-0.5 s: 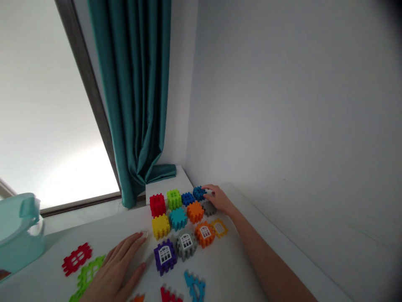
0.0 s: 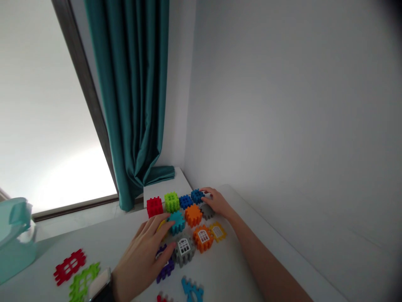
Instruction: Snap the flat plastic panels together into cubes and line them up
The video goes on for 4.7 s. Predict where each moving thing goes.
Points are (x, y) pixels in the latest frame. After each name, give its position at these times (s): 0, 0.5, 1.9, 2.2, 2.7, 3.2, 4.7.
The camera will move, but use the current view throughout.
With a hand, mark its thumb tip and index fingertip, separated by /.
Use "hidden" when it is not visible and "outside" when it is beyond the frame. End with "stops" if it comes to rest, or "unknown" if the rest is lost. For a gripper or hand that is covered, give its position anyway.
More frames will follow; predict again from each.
left hand: (173, 242)/(177, 223) (176, 242)/(181, 225) (159, 248)/(167, 235) (133, 260)/(142, 247) outside/(85, 296) outside outside
right hand: (203, 199)/(198, 192) (202, 199)/(198, 192) (182, 208)/(176, 203) (159, 230)/(150, 223) (108, 293)/(96, 287) outside outside

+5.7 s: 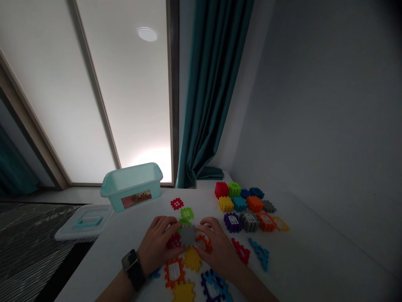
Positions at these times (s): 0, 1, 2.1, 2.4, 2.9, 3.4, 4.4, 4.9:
grey plastic panel: (187, 235) (187, 235) (189, 246) (190, 239) (187, 236) (188, 242) (188, 248) (188, 235)
left hand: (184, 249)/(183, 227) (184, 248)/(182, 228) (184, 234)/(181, 251) (185, 236)/(185, 244) (185, 248)/(182, 237) (182, 255)/(183, 232) (178, 242)/(185, 239) (183, 248)/(181, 234)
right hand: (198, 247)/(195, 233) (198, 244)/(195, 232) (198, 240)/(196, 242) (201, 237)/(197, 238) (201, 244)/(194, 241) (198, 257)/(192, 232) (202, 260)/(190, 237) (196, 250)/(193, 231)

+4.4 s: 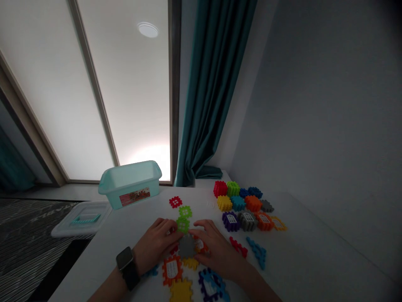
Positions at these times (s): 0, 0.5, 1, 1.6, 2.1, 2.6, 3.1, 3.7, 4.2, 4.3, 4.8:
grey plastic panel: (186, 246) (186, 233) (184, 229) (187, 239) (187, 237) (185, 235) (188, 245) (187, 239) (187, 240) (186, 239) (188, 233)
left hand: (176, 240)/(184, 237) (181, 246)/(179, 232) (174, 234)/(178, 228) (177, 238)/(181, 234) (177, 237)/(182, 232) (180, 250)/(182, 231) (182, 231)/(180, 244) (182, 241)/(186, 235) (181, 245)/(185, 236) (181, 246)/(185, 234) (188, 246)/(184, 233)
right hand: (200, 258)/(188, 235) (194, 248)/(192, 230) (194, 244)/(193, 234) (199, 250)/(189, 230) (198, 247)/(189, 238) (196, 244)/(191, 238) (195, 233)/(194, 241) (198, 239)/(192, 243) (197, 243)/(191, 243) (197, 243)/(191, 243) (195, 244)/(191, 234)

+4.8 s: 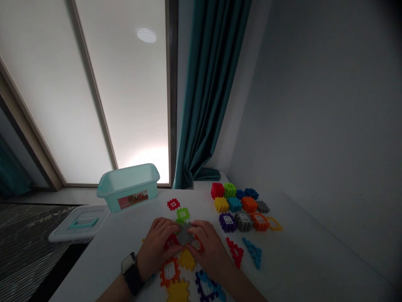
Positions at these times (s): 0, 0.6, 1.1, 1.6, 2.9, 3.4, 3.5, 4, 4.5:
grey plastic panel: (185, 234) (209, 231) (264, 221) (271, 209) (262, 204) stops
left hand: (185, 247)/(181, 234) (208, 241)/(205, 234) (250, 265)/(257, 257) (285, 287)/(282, 271) (278, 284)/(284, 267) (280, 283)/(284, 267) (281, 283)/(285, 267) (279, 267)/(284, 258) (254, 241)/(259, 236)
right hand: (192, 245)/(188, 235) (216, 240)/(210, 233) (271, 232)/(264, 223) (280, 217)/(273, 211) (268, 210)/(262, 204) (268, 211)/(262, 205) (268, 211)/(262, 205) (273, 210)/(267, 206) (257, 210)/(251, 207)

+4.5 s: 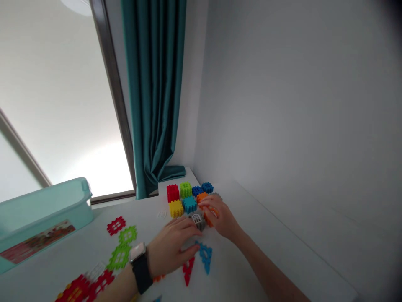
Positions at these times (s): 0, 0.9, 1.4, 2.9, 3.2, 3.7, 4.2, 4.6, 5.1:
red window panel: (101, 284) (101, 284) (101, 288) (117, 276) (123, 283) (125, 277) (120, 270) (121, 282) (122, 278)
left hand: (198, 249)/(204, 241) (102, 281)/(112, 274) outside/(101, 281) (101, 300)/(107, 281) outside/(111, 290) outside/(115, 268) (102, 286)/(112, 269) (106, 293)/(118, 273) (103, 290)/(117, 270)
right hand: (205, 209)/(199, 207) (128, 272)/(116, 271) (130, 279)/(120, 271) (126, 296)/(120, 258) outside/(117, 278) outside/(121, 272) (130, 284)/(125, 267) (130, 293)/(115, 269) (126, 301)/(120, 269)

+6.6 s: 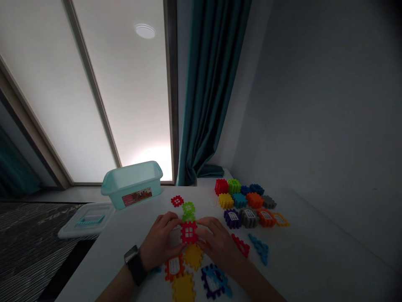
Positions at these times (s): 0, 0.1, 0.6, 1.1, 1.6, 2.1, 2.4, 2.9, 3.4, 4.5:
red window panel: (189, 232) (190, 235) (191, 241) (191, 235) (191, 231) (191, 228) (192, 228) (200, 222) (221, 193) (223, 181)
left hand: (182, 245)/(185, 227) (184, 245)/(186, 233) (184, 229)/(182, 239) (186, 233)/(186, 238) (190, 244)/(186, 231) (189, 240)/(187, 221) (187, 238)/(187, 222) (193, 232)/(192, 214) (208, 224)/(211, 219) (204, 224)/(210, 219)
right hand: (198, 241)/(192, 236) (199, 239)/(193, 240) (195, 234)/(202, 244) (197, 234)/(195, 239) (198, 242)/(192, 232) (198, 237)/(194, 231) (199, 237)/(194, 230) (205, 230)/(200, 222) (225, 200)/(222, 192) (227, 184)/(224, 180)

